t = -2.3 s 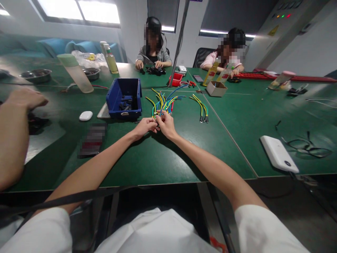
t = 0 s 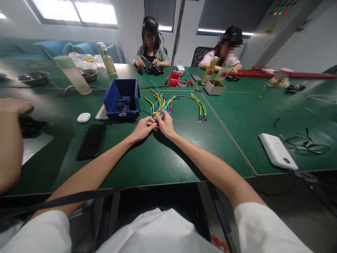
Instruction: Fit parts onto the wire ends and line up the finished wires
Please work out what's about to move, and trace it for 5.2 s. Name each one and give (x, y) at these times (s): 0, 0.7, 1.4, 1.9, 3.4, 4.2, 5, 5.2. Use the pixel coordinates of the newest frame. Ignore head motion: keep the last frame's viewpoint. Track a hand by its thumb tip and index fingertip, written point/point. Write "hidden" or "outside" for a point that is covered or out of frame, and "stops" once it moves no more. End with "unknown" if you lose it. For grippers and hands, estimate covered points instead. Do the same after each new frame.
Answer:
blue wire with black sleeve: (160, 96) (161, 96) (169, 96) (177, 98) (195, 101) (195, 102) stops
right hand: (156, 114)/(157, 112) (158, 114)/(159, 111) (167, 113)/(167, 111) (175, 115)/(175, 112) (194, 111)/(198, 110) (196, 112)/(199, 113) (199, 114)/(200, 116) (199, 114)/(201, 115)

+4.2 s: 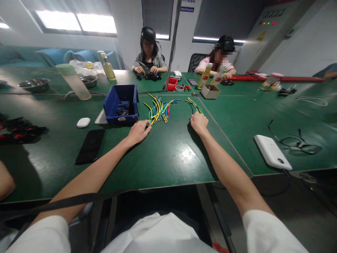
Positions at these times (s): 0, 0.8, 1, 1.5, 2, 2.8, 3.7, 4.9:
right hand: (193, 116)/(196, 116) (196, 117)/(197, 119) (196, 117)/(198, 118) (195, 116)/(198, 116) (196, 116)/(201, 113) (198, 125)/(198, 116) (201, 123)/(200, 119) (193, 123)/(193, 118)

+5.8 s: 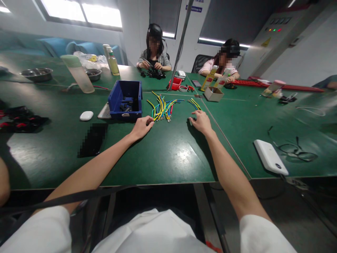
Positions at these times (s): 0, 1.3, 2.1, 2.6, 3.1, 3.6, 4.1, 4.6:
yellow-green wire with ring terminal: hidden (170, 104) (170, 104) (171, 105) (176, 110) stops
left hand: (154, 123)/(154, 122) (154, 124)/(155, 125) (154, 126)/(154, 126) (154, 126)/(154, 126) (153, 126)/(154, 126) (154, 126)/(153, 126) (154, 122)/(152, 124) (136, 110)/(135, 111)
right hand: (190, 119)/(192, 114) (166, 112)/(167, 112) (169, 111)/(169, 111) (168, 111)/(168, 112) (170, 114)/(169, 119) (172, 114)/(171, 120) (171, 114)/(169, 119) (170, 114)/(168, 120)

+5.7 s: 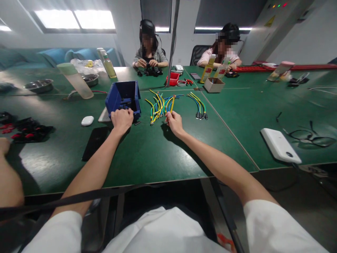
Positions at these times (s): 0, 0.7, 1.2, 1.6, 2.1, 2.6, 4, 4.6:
yellow-green wire with ring terminal: (172, 106) (171, 107) (173, 107) (173, 110) (174, 111) (173, 112) stops
small dark insulating sleeve: hidden (126, 110) (132, 111) (142, 115) (153, 119) (155, 120) stops
left hand: (130, 110)/(127, 114) (128, 108)/(127, 108) (135, 108)/(135, 106) (146, 113)/(146, 113) (156, 121)/(156, 120) (156, 123)/(157, 121) stops
right hand: (168, 111)/(166, 117) (167, 112)/(166, 117) (167, 111)/(166, 117) (164, 116)/(168, 114) (163, 117)/(167, 115) (161, 119)/(165, 117) (158, 121)/(164, 118) (157, 121)/(163, 119)

